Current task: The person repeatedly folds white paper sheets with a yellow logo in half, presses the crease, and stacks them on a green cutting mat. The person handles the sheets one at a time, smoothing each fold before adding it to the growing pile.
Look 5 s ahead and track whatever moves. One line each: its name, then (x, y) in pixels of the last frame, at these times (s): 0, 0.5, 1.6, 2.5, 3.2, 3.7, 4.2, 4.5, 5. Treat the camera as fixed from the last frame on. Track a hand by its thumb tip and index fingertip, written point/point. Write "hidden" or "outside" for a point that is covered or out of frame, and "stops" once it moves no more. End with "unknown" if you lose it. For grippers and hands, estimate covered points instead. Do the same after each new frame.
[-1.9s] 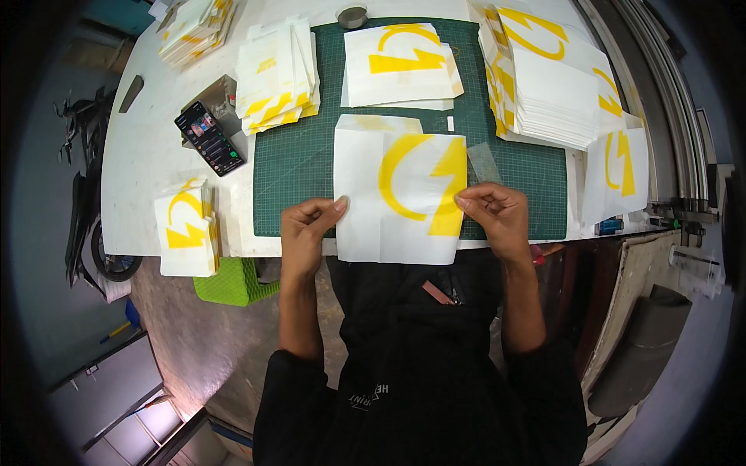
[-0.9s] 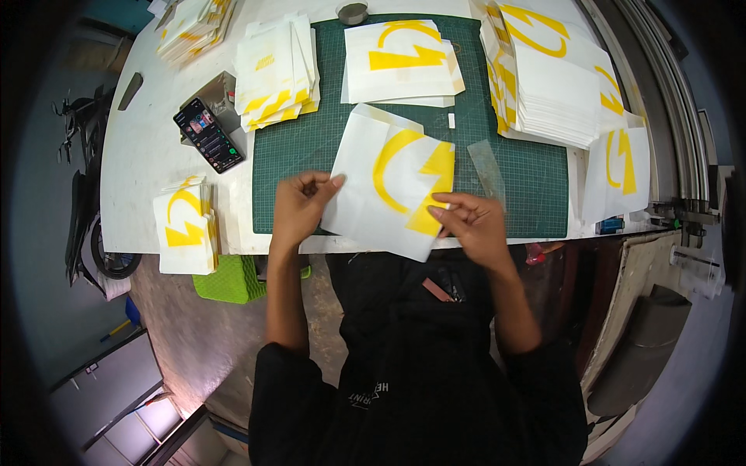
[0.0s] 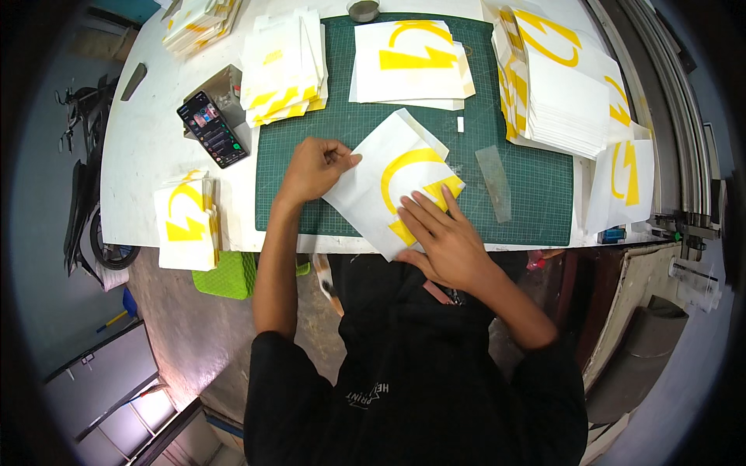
white paper bag with yellow logo: (393, 184) (392, 184) (394, 168) (404, 172) (419, 173) (426, 178) (424, 177) (417, 173) (423, 182)
left hand: (357, 159)/(346, 161) (355, 159)/(345, 159) (355, 147)/(343, 149) (352, 177)/(336, 165) (400, 196)/(367, 140) (380, 181)/(365, 179) (390, 213)/(382, 183) (380, 207)/(387, 196) (383, 217)/(400, 204)
right hand: (398, 258)/(404, 212) (420, 269)/(424, 228) (413, 214)/(430, 161) (450, 214)/(470, 195) (468, 242)/(489, 218) (460, 206)/(482, 183) (460, 216)/(463, 200) (457, 210)/(455, 196) (457, 213)/(445, 201)

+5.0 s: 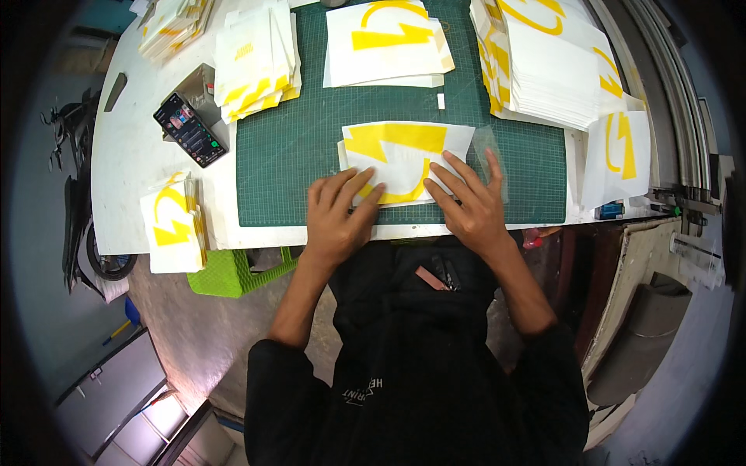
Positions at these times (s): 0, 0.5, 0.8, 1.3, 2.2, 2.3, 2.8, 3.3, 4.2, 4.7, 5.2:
clear plastic strip: (486, 147) (486, 147) (486, 147) (486, 147) (486, 147) (486, 147) (497, 153) (507, 159) stops
left hand: (367, 203)/(382, 189) (384, 219)/(391, 195) (388, 225)/(392, 196) (414, 245)/(405, 198) (411, 233)/(407, 204) (395, 222)/(399, 197) (384, 194)/(368, 144) (386, 167)/(370, 126) (377, 210)/(388, 186) (381, 181)/(379, 143) (374, 188)/(380, 155)
right hand: (444, 194)/(430, 182) (434, 218)/(429, 189) (429, 230)/(429, 190) (448, 224)/(449, 187) (395, 194)/(405, 149) (397, 194)/(406, 146) (462, 164)/(484, 133) (491, 173)/(520, 164) (440, 213)/(444, 182) (444, 205)/(444, 180) (457, 187)/(469, 164)

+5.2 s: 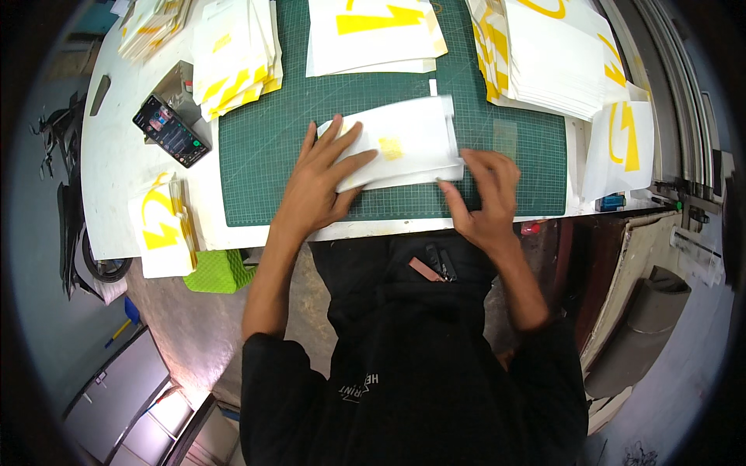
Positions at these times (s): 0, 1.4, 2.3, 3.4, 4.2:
white paper bag with yellow logo: (390, 143) (409, 210) (407, 206) (401, 173) (392, 238)
left hand: (365, 181)/(369, 146) (390, 201)/(403, 207) (389, 206)/(403, 201) (376, 204)/(386, 181) (356, 216)/(349, 242)
right hand: (452, 179)/(466, 155) (439, 208)/(437, 207) (425, 231)/(424, 203) (397, 265)/(422, 187) (464, 198)/(470, 193)

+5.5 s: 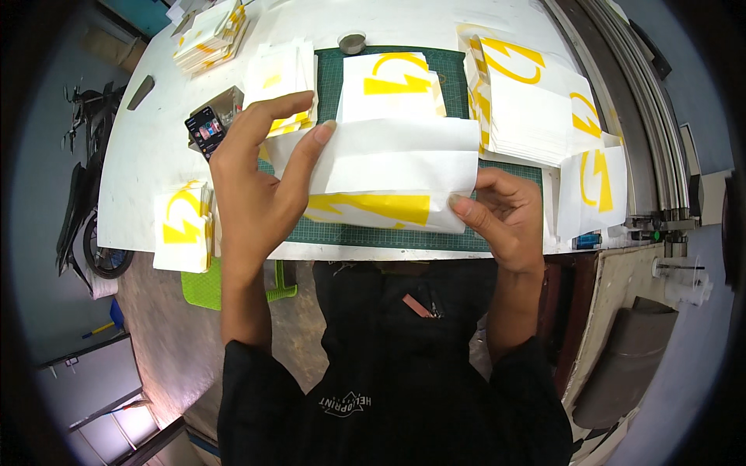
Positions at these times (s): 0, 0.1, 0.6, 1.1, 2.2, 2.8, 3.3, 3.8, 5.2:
white paper bag with yellow logo: (382, 172) (385, 174) (386, 172) (386, 176) (391, 180) (391, 186) (394, 204) (396, 203) (389, 191)
left hand: (320, 128)/(309, 106) (314, 131)/(297, 103) (260, 198)/(224, 166) (316, 209)/(300, 181) (337, 218)/(322, 176) (341, 220)/(308, 161) (344, 236)/(329, 182) (340, 238)/(323, 188) (355, 226)/(336, 194)
right hand: (452, 205)/(446, 189) (454, 211)/(449, 193) (463, 211)/(459, 194) (469, 204)/(479, 165) (473, 206)/(476, 181) (472, 209)/(478, 189) (471, 229)/(473, 183) (470, 228)/(470, 184) (447, 223)/(450, 194)

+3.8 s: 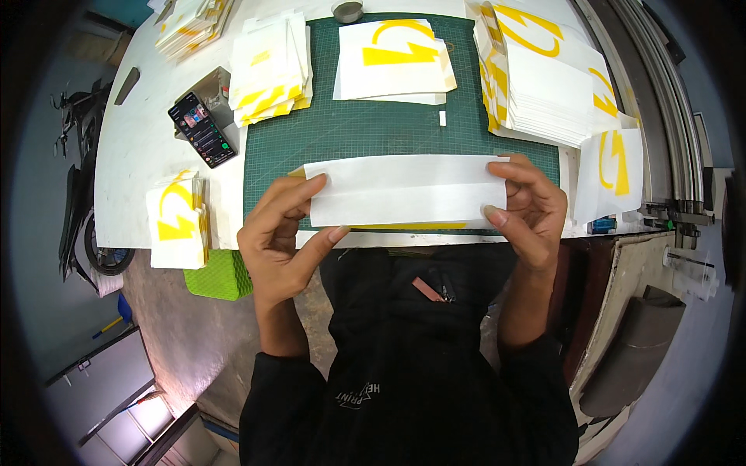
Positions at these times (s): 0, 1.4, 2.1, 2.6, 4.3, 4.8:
white paper bag with yellow logo: (406, 191) (395, 171) (401, 178) (402, 186) (371, 152) (371, 152)
left hand: (343, 232)/(321, 176) (359, 211)/(336, 177) (376, 162)/(368, 148) (377, 177)/(374, 158) (339, 200)/(343, 166) (350, 197)/(347, 159)
right hand: (489, 217)/(491, 168) (459, 205)/(463, 174) (440, 162)/(443, 145) (434, 176)/(438, 160) (410, 193)/(403, 156) (378, 213)/(378, 169)

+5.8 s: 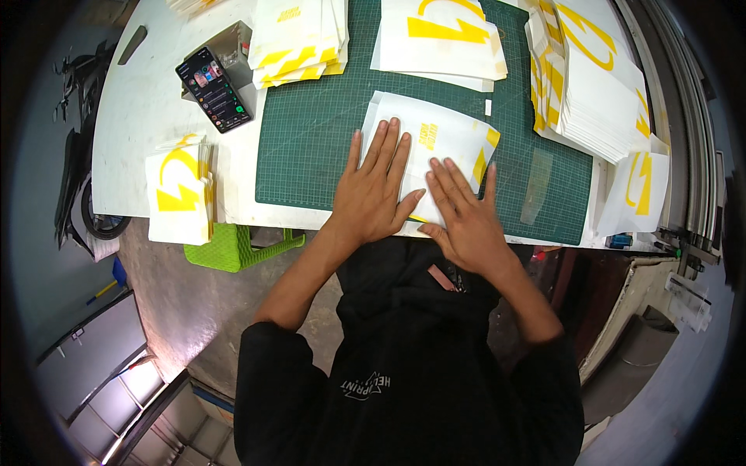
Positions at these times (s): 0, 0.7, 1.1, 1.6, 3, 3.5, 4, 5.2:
left hand: (419, 189)/(405, 134) (422, 187)/(410, 124) (423, 184)/(413, 107) (421, 141)/(404, 92) (364, 175)/(357, 152) (376, 178)/(359, 152) (390, 178)/(366, 151) (392, 192)/(404, 180)
right hand: (419, 228)/(431, 177) (443, 169)/(453, 122) (437, 171)/(449, 126) (417, 217)/(433, 167) (465, 189)/(486, 165) (469, 188)/(490, 168) (465, 192)/(482, 174) (459, 191)/(457, 178)

